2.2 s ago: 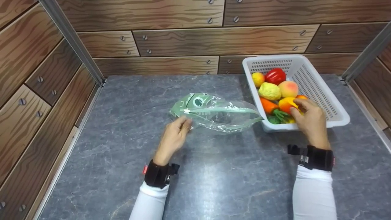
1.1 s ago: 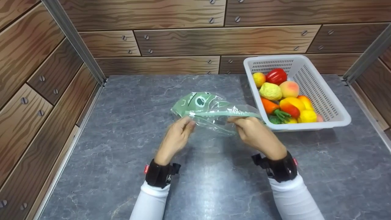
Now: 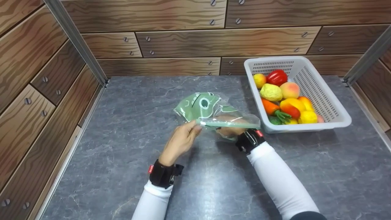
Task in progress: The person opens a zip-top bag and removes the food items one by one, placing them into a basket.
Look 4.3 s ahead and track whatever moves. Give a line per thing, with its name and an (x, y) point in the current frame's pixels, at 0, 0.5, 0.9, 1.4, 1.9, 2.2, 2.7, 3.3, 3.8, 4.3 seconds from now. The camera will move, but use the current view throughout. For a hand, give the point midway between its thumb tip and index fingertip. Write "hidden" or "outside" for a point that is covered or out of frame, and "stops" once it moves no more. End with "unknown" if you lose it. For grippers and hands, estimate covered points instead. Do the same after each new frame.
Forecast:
clear zip-top bag with green print: (215, 114) (222, 119) (222, 120) (219, 119) (218, 118) (218, 119) (217, 118) (217, 117) (216, 115) (216, 113)
yellow lemon: hidden hidden hidden hidden hidden hidden (214, 129) (221, 126) (231, 122) (246, 124)
left hand: (207, 131) (206, 124) (208, 128) (206, 131) (205, 130) (205, 129) (203, 129) (202, 128) stops

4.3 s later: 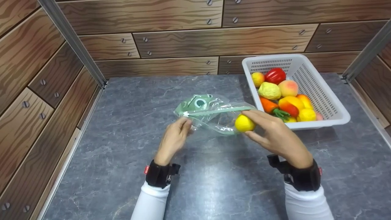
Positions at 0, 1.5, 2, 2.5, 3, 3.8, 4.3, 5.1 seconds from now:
yellow lemon: (244, 123) (259, 123) (266, 121) (278, 114) (291, 104) (301, 99) (302, 100) (298, 100)
right hand: (247, 125) (261, 126) (270, 124) (283, 118) (296, 107) (304, 101) (305, 101) (305, 104)

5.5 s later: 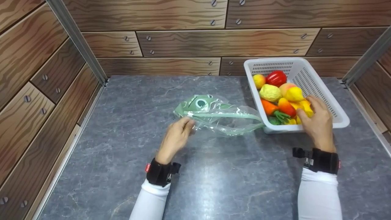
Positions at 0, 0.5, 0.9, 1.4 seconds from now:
right hand: (305, 106) (298, 102) (271, 111) unknown

